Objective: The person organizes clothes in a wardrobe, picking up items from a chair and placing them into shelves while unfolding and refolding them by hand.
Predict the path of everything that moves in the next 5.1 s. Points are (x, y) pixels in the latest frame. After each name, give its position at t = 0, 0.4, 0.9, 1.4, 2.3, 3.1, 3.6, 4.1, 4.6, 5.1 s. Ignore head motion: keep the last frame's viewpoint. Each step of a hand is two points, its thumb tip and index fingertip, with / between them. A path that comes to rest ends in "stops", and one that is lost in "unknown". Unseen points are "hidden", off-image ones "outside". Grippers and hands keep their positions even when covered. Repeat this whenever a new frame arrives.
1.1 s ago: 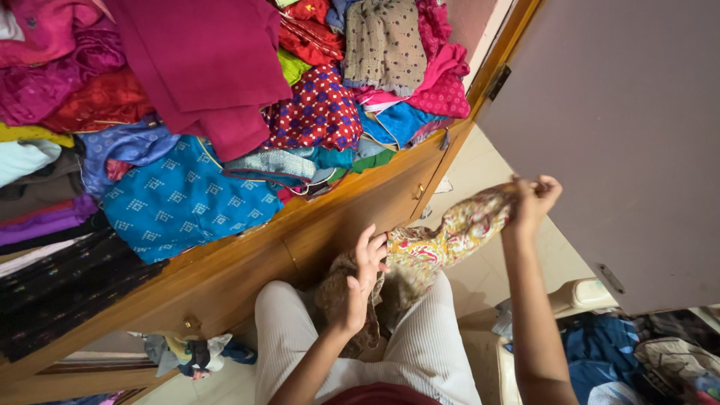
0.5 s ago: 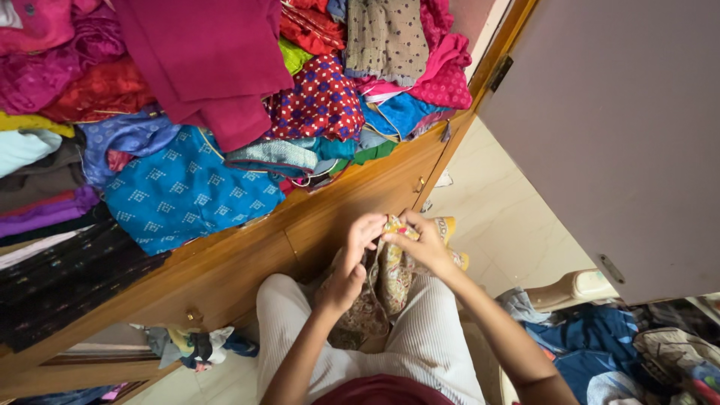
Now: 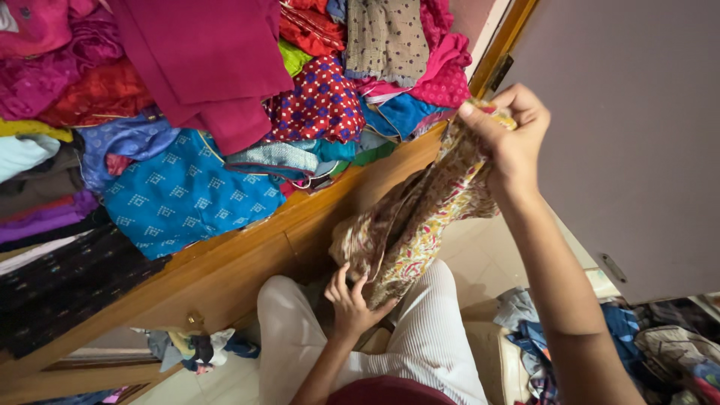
yellow floral patterned top: (411, 231) (424, 230) (424, 240) (363, 291) (369, 281) (423, 211) (467, 140) (474, 172) (429, 267) (417, 284)
left hand: (394, 299)/(362, 272) (365, 258)/(346, 237) (326, 223)/(331, 219) (353, 248)/(354, 248) (322, 255)/(317, 238) (354, 79)/(351, 100) (294, 13)/(281, 13) outside (403, 227)/(409, 212) (414, 276)/(425, 258)
right hand: (464, 107)/(491, 116) (482, 107)/(516, 113) (487, 139)/(509, 142) (366, 254)/(364, 240) (395, 238)/(393, 230) (549, 105)/(585, 64) unknown

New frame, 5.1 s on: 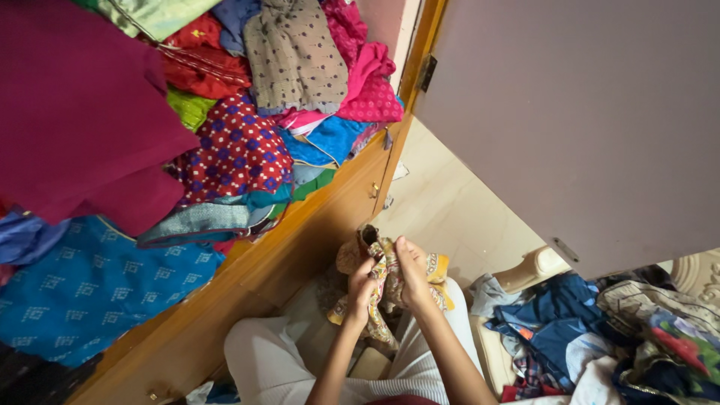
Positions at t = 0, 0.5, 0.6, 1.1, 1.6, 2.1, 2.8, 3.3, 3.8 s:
yellow floral patterned top: (382, 287) (381, 304) (380, 308) (379, 310) (374, 305) (376, 306) (374, 304) (339, 266) (345, 269)
left hand: (379, 280)/(387, 258) (384, 283)/(381, 280) (389, 286)/(381, 277) (377, 281)/(376, 278) (348, 252)/(364, 235) (364, 259)/(365, 233) (359, 252)/(353, 247) (291, 218)/(286, 213) (298, 242)/(295, 229)
right hand: (402, 238)/(395, 255) (379, 253)/(383, 269) (379, 249)/(381, 267) (377, 256)/(373, 272) (359, 292)/(372, 244) (371, 275)/(378, 249) (357, 278)/(365, 240) (392, 269)/(406, 266) (401, 275)/(402, 271)

